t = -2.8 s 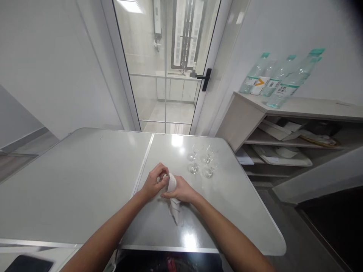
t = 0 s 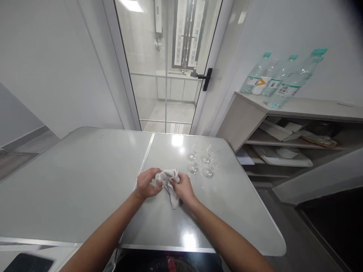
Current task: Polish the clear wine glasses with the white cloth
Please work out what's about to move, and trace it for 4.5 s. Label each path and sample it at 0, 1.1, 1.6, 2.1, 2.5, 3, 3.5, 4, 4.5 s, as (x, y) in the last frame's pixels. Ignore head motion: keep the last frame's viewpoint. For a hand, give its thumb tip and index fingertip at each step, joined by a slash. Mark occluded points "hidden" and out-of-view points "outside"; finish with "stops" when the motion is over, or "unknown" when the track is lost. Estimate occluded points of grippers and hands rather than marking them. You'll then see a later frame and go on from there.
white cloth: (171, 185) (186, 191) (192, 194) (198, 186) (197, 185) (170, 181) (163, 209) stops
clear wine glass: (158, 180) (159, 174) (168, 167) (180, 156) stops
left hand: (160, 179)/(160, 172) (162, 171)/(163, 163) (160, 167)/(156, 156) (161, 167)/(161, 162) (162, 167)/(162, 163) (164, 169)/(162, 174) (168, 187)/(163, 192) stops
right hand: (170, 180)/(169, 178) (168, 196)/(159, 181) (171, 189)/(166, 176) (180, 180)/(177, 166) (179, 180)/(175, 169) (173, 186)/(166, 181) (168, 209)/(158, 213) stops

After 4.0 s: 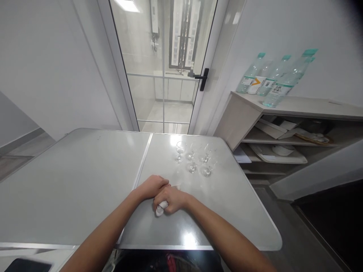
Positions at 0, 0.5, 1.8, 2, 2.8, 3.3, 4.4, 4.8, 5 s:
white cloth: (162, 208) (162, 208) (161, 199) (162, 200) (161, 201) (161, 201) (163, 199) (163, 200) (164, 197)
clear wine glass: (179, 152) (179, 152) (179, 152) (181, 154) (186, 162) (168, 160) hidden hidden hidden
clear wine glass: (208, 168) (208, 168) (208, 168) (208, 168) (200, 164) (182, 163) (100, 169) stops
clear wine glass: (192, 165) (192, 165) (192, 165) (192, 165) (190, 166) (174, 165) (89, 172) (83, 173) (83, 173)
clear wine glass: (206, 155) (206, 155) (206, 155) (207, 157) (199, 157) (182, 153) (103, 159) stops
clear wine glass: (190, 153) (190, 153) hidden hidden hidden (175, 152) (93, 158) (95, 155) (95, 155)
left hand: (168, 186)/(162, 192) (168, 186)/(162, 191) (195, 154)/(208, 154) (195, 154)/(212, 155) (191, 153)/(199, 158) (171, 151)/(177, 153) (93, 160)/(93, 156) (86, 156)/(84, 149) (74, 168)/(66, 165)
right hand: (167, 208)/(156, 213) (166, 208)/(157, 213) (165, 202)/(157, 205) (166, 202)/(156, 205) (165, 202)/(156, 205) (164, 202)/(155, 205) (168, 201)/(158, 205) (169, 201)/(158, 205) (167, 200)/(158, 200)

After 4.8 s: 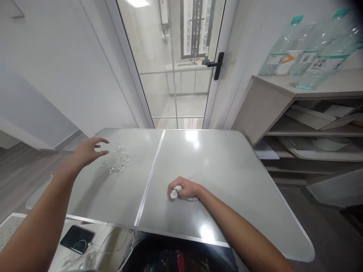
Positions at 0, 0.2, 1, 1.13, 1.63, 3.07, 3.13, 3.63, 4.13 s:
white cloth: (175, 193) (176, 190) (195, 169) (195, 164) (196, 160) (185, 162) stops
clear wine glass: (121, 164) (121, 164) (119, 164) (129, 163) (183, 159) (180, 163) stops
left hand: (109, 151)/(107, 146) (101, 161)/(96, 159) (124, 167)/(120, 167) (136, 162)/(132, 161) (178, 164)/(178, 160) (178, 167)/(180, 162) stops
right hand: (181, 195)/(171, 197) (178, 193)/(170, 192) (201, 155)/(194, 152) (205, 153)/(200, 152) (198, 155)/(200, 149) (185, 165)/(187, 151) (184, 166)/(185, 151) (187, 162)/(188, 150) (187, 161)/(187, 151)

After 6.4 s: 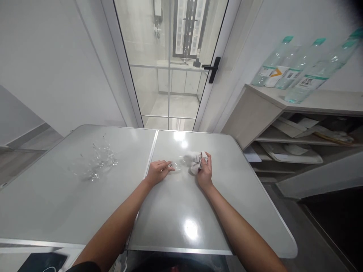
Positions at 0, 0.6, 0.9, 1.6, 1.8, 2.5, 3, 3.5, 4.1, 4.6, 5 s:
white cloth: hidden (184, 172) (185, 173) (185, 175) (184, 170) (185, 170) (185, 171) (185, 170) (186, 170) (186, 170) (194, 165)
left hand: (174, 169)/(173, 165) (175, 175)/(174, 173) (174, 173)/(175, 171) (175, 174)/(175, 170) (176, 173)/(175, 168) (170, 165)/(168, 165) (170, 164)/(168, 165) (169, 163)/(167, 165) (171, 165)/(170, 166) (172, 166)/(172, 167) (173, 166)/(173, 169)

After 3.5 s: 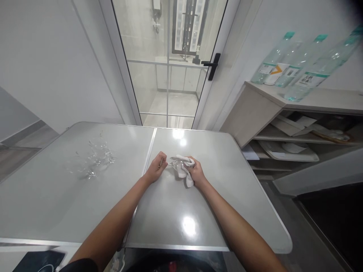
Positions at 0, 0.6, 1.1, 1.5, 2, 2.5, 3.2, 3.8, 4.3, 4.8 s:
white cloth: (183, 168) (184, 168) (184, 169) (192, 163) (183, 163) (181, 170) (182, 169) (176, 171) (175, 170) (174, 166)
clear wine glass: (176, 166) (177, 167) (177, 166) (181, 164) (178, 164) (176, 169) (171, 166) (168, 165) (165, 162) (160, 156)
left hand: (167, 161)/(165, 163) (169, 163)/(168, 165) (170, 164)/(171, 165) (171, 164)/(171, 167) (172, 169)/(170, 174) (173, 172)/(170, 175) (171, 173)/(175, 159) (167, 167)/(171, 158) (162, 162)/(168, 155) (154, 156)/(163, 149)
right hand: (183, 164)/(182, 161) (182, 167)/(182, 163) (183, 165)/(182, 161) (194, 158)/(194, 155) (189, 162)/(180, 160) (177, 177)/(175, 165) (176, 171)/(174, 171) (173, 174)/(173, 175) (174, 172)/(171, 172) (174, 175)/(172, 160)

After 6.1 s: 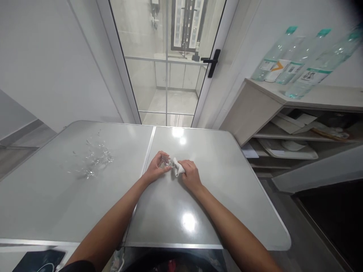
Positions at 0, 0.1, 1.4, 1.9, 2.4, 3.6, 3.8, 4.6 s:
white cloth: (178, 168) (179, 167) (188, 161) (186, 161) hidden (203, 166) (189, 165) (185, 166)
clear wine glass: (166, 162) (165, 162) (166, 162) (161, 158) (163, 160) (215, 151) stops
left hand: (171, 167)/(168, 157) (171, 167)/(168, 158) (172, 169)/(168, 156) (168, 162)/(161, 152) (168, 163)/(159, 150) (159, 154)/(158, 157) (149, 151)/(149, 154) (128, 147)/(127, 151)
right hand: (183, 170)/(176, 165) (183, 170)/(177, 165) (186, 159)/(186, 160) (188, 164)/(186, 158) (177, 181)/(168, 169) (205, 163)/(209, 158) (190, 167)/(190, 166) (185, 168)/(184, 166)

